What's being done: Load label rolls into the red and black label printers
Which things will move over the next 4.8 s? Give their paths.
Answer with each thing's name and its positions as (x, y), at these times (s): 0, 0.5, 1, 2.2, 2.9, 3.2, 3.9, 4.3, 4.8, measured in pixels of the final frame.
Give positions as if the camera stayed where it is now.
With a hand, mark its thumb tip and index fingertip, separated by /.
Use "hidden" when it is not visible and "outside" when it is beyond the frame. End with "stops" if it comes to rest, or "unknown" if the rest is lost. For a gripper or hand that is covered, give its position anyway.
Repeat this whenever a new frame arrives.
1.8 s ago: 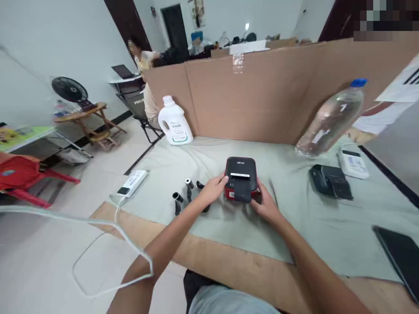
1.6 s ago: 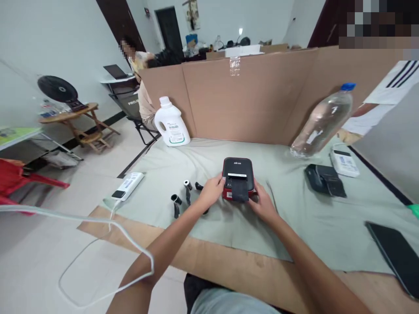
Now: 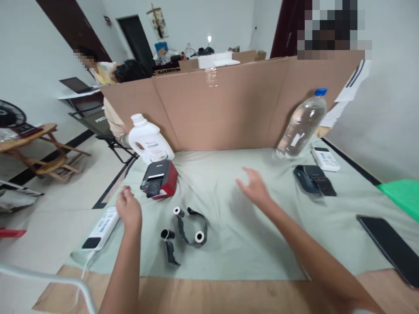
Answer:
small black label printer: (312, 181) (308, 179) (237, 196) (238, 206) (239, 204) (239, 202) stops
left hand: (128, 194)/(131, 190) (178, 204)/(181, 197) (229, 210)/(228, 196) (222, 216)/(228, 199) (228, 207)/(226, 197) stops
right hand: (239, 180)/(242, 168) (298, 178)/(314, 168) (232, 202)/(239, 184) (247, 194)/(244, 183) (247, 190)/(240, 182) (244, 180)/(242, 184) (243, 196)/(239, 192) stops

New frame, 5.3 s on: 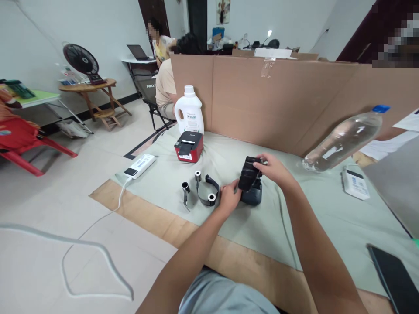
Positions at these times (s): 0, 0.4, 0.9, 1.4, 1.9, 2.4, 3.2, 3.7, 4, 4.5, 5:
black label roll with white core: (198, 176) (198, 176) (198, 176) (206, 169) (256, 180) (252, 181) (257, 183) (257, 183) (257, 183) hidden hidden
black label roll with white core: (253, 166) (219, 160) (213, 163) stops
right hand: (254, 164)/(253, 161) (215, 154)/(217, 153) (199, 161)/(201, 159) (207, 168)/(207, 166) (259, 180)/(259, 178) (256, 182)/(254, 181) (260, 170)/(259, 170) (259, 172)/(260, 171) (259, 174)/(259, 174) (252, 186)/(254, 177) (238, 189)/(250, 174)

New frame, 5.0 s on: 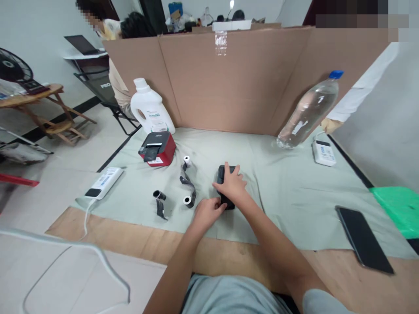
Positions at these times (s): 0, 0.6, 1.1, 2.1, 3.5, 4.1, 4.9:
red and black label printer: (158, 149) (158, 149) (158, 149) (157, 149) (227, 172) stops
small black label printer: (227, 186) (295, 167) (303, 171) stops
left hand: (225, 204)/(220, 211) (226, 207)/(224, 211) (200, 195)/(200, 199) (145, 149)/(147, 147) (215, 176)/(212, 165) (215, 171)/(216, 163) (214, 171)/(215, 165)
right hand: (215, 183)/(226, 165) (287, 167)/(297, 152) (265, 163)/(275, 147) (161, 160)/(168, 147) (230, 191)/(243, 169) (227, 190)/(244, 168) (236, 164)/(233, 159)

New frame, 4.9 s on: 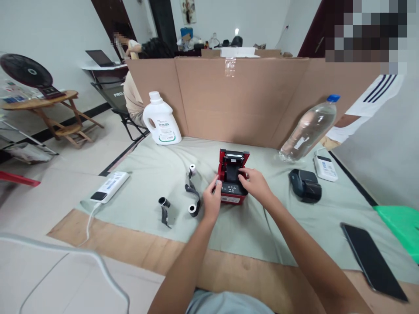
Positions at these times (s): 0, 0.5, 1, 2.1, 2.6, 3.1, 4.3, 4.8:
black label roll with white core: (192, 170) (192, 170) (192, 170) (192, 170) (192, 170) (190, 172) (233, 175) (231, 174)
thicker black label roll: (232, 175) (230, 171) (231, 180) (191, 139) (150, 192) stops
left hand: (220, 181)/(220, 174) (223, 184)/(219, 172) (227, 195)/(234, 189) (257, 220)/(266, 218) unknown
right hand: (240, 175)/(237, 170) (233, 170)/(232, 167) (234, 174)/(228, 176) (191, 139)/(185, 132) (146, 200)/(146, 192) (187, 168)/(194, 166) (237, 176)/(237, 173) (235, 177)/(231, 173)

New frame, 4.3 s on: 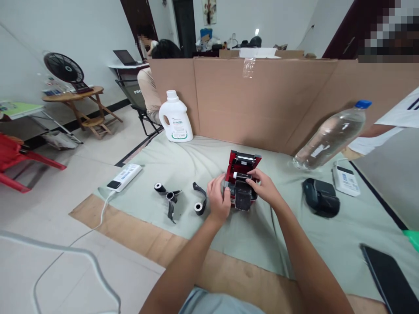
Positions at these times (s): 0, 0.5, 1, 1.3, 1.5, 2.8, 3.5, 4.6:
left hand: (226, 188)/(227, 176) (229, 188)/(229, 178) (233, 190)/(239, 188) (232, 193)/(237, 193) (232, 195)/(236, 195) (228, 188)/(229, 179) (228, 187)/(226, 176) (228, 186)/(227, 175)
right hand: (247, 180)/(247, 176) (244, 180)/(240, 177) (255, 167)/(254, 169) (257, 162)/(255, 164) (255, 172)/(254, 169) (253, 184)/(254, 171) (257, 188)/(253, 178) (256, 190)/(255, 179)

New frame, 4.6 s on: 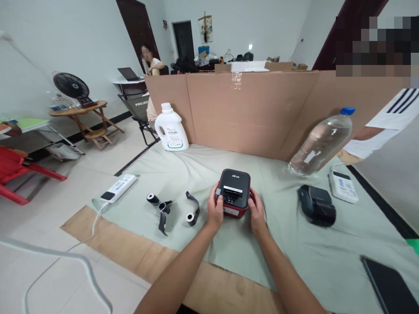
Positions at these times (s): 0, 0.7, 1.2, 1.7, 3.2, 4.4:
red and black label printer: (234, 192) (215, 170) (168, 158) (168, 162) stops
small black label printer: (317, 205) (317, 205) (317, 205) (317, 205) (228, 197) (235, 208)
left hand: (220, 195)/(220, 184) (200, 174)/(201, 158) (156, 157)/(162, 149) (153, 159)/(155, 152) (237, 261)/(245, 244) (224, 209)/(224, 198)
right hand: (249, 198)/(248, 186) (214, 190)/(227, 162) unknown

